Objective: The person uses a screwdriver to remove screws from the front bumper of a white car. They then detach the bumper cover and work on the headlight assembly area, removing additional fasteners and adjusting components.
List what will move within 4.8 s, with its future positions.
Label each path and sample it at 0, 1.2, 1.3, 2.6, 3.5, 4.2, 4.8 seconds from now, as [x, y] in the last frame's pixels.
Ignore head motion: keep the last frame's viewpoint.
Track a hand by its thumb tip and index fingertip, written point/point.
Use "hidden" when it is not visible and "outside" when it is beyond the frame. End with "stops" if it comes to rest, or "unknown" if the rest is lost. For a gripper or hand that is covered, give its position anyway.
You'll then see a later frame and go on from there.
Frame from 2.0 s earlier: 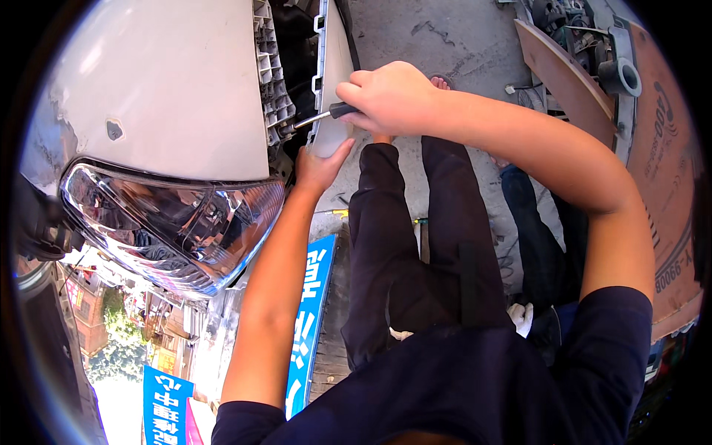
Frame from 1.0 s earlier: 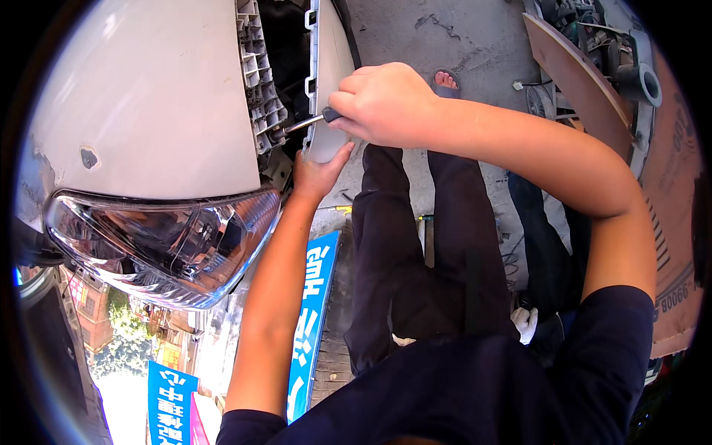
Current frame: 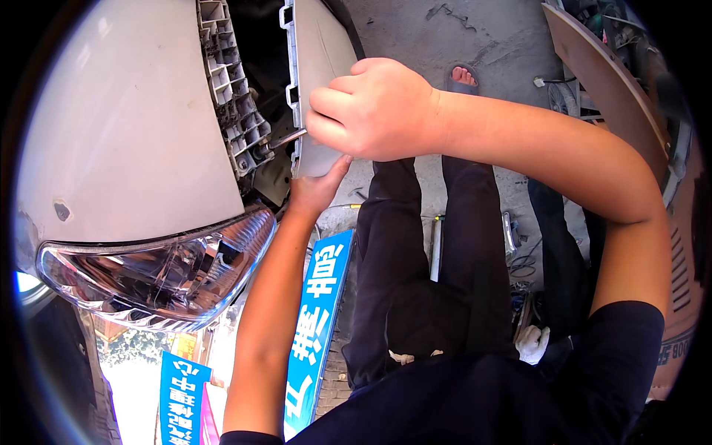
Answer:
black-handled socket screwdriver: [303, 132] [312, 104] [313, 111] [315, 107] [300, 137] [293, 135] [295, 135]
white front bumper cover: [323, 67] [313, 114] [312, 123] [297, 214] [298, 78] [294, 85] [310, 125]
left hand: [351, 156]/[336, 140] [341, 145]/[326, 127] [341, 146]/[324, 125] [345, 154]/[330, 147] [334, 151]/[313, 136] [333, 155]/[308, 137] [335, 154]/[299, 131]
right hand: [324, 137]/[327, 114] [339, 119]/[347, 102] [337, 120]/[331, 104] [305, 116]/[340, 108] [331, 133]/[333, 117] [324, 127]/[316, 108] [327, 125]/[310, 105]

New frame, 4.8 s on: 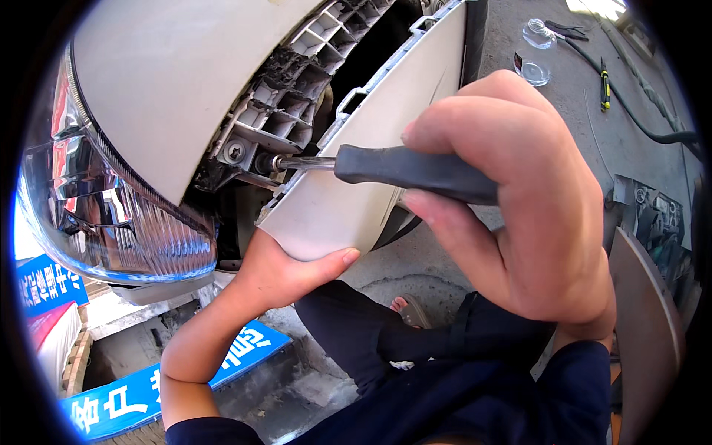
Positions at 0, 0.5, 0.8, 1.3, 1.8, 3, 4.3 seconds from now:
black-handled socket screwdriver: [356, 165] [361, 155] [378, 138] [390, 140] [366, 153] [382, 117] [352, 117]
white front bumper cover: [356, 200] [357, 191] [361, 187] [363, 193] [349, 201] [252, 296] [258, 288]
left hand: [355, 257]/[338, 198] [356, 248]/[341, 206] [362, 247]/[341, 217] [368, 249]/[339, 226] [363, 252]/[340, 221] [364, 247]/[338, 222] [362, 264]/[340, 234]
right hand: [407, 196]/[422, 138] [420, 166]/[443, 131] [427, 157]/[462, 119] [406, 148]/[452, 147] [395, 176]/[439, 149] [387, 132]/[449, 117] [348, 109]/[465, 146]

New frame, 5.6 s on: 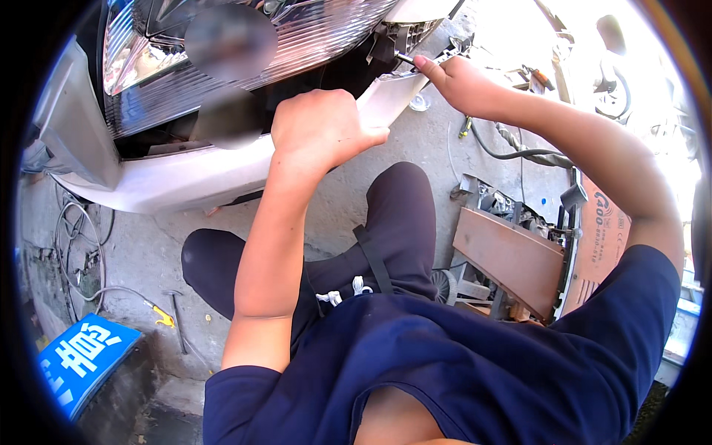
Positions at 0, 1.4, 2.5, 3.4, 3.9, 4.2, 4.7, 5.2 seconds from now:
black-handled socket screwdriver: [411, 61] [434, 66] [396, 236] [312, 416] outside outside outside outside
white front bumper cover: [211, 176] [207, 176] [187, 148] [103, 188] stops
left hand: [372, 138]/[339, 128] [378, 137]/[349, 127] [361, 147]/[322, 121] [81, 226]/[82, 234] [86, 266]/[87, 263] [69, 348]/[82, 316] [41, 280]/[43, 278] unknown
right hand: [414, 59]/[450, 97] [442, 92]/[456, 99] [364, 251]/[374, 262] outside outside outside outside outside

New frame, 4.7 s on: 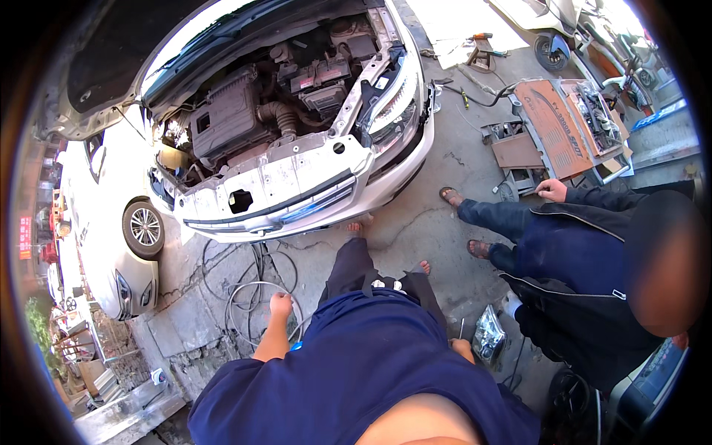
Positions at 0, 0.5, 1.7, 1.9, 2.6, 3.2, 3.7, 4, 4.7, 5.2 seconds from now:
black-handled socket screwdriver: [462, 332] [446, 311] [384, 375] [389, 374] [419, 239] [461, 249] [461, 224] [452, 211] [473, 227] [464, 250]
small metal bolt: hidden hidden [308, 7] [296, 2] [353, 188] [429, 217] [425, 201] [412, 199] [427, 241] hidden
left hand: [289, 293]/[288, 294] [268, 105]/[266, 99] [306, 5]/[306, 4] [295, 2]/[295, 1] [348, 181]/[354, 179] [425, 214]/[431, 209] [425, 198]/[426, 195] [409, 196]/[411, 193] [425, 240]/[422, 237] [420, 265]/[422, 252]
right hand: [452, 335]/[453, 340] [434, 315]/[438, 322] [370, 375]/[367, 376] [378, 371]/[376, 373] [408, 251]/[415, 244] [465, 261]/[464, 249] [466, 234]/[468, 219] [461, 220]/[458, 203] [485, 226]/[476, 223] [472, 234]/[467, 249]

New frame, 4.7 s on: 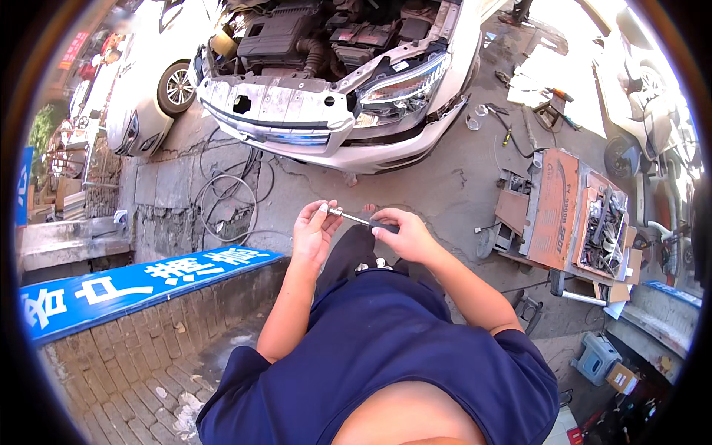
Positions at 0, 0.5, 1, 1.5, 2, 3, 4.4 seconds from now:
black-handled socket screwdriver: [368, 222] [343, 235] [294, 285] [298, 294] [315, 328] [334, 344] [341, 350]
left hand: [325, 207]/[325, 203] [292, 218]/[297, 208] [294, 257]/[296, 260] [305, 266]/[309, 269] [318, 303]/[323, 305] [338, 315]/[341, 320] [343, 327]/[347, 330]
right hand: [378, 230]/[374, 222] [357, 226]/[346, 235] [476, 325]/[471, 327] [454, 340]/[450, 340] [482, 329]/[480, 329] [495, 332]/[493, 334] [495, 330]/[493, 331]

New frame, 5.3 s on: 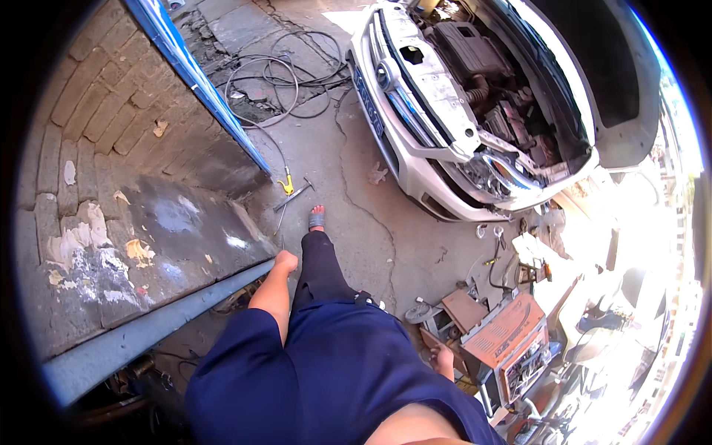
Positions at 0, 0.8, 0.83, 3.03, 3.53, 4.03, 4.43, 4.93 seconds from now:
black-handled socket screwdriver: hidden [264, 203] [268, 201] [440, 249] [416, 264] [395, 276] [379, 285] [354, 213]
left hand: [293, 260]/[293, 264] [287, 196]/[284, 199] [288, 196]/[284, 199] [442, 242]/[441, 248] [442, 273]/[446, 280] [408, 282]/[408, 290] [374, 269]/[377, 275] [378, 184]/[375, 188]
right hand: [439, 345]/[435, 346] [413, 333]/[408, 334] [408, 339]/[404, 340] [626, 179]/[628, 180] [619, 168]/[621, 168] [569, 209]/[569, 205] [516, 275]/[515, 273] [451, 336]/[448, 336]

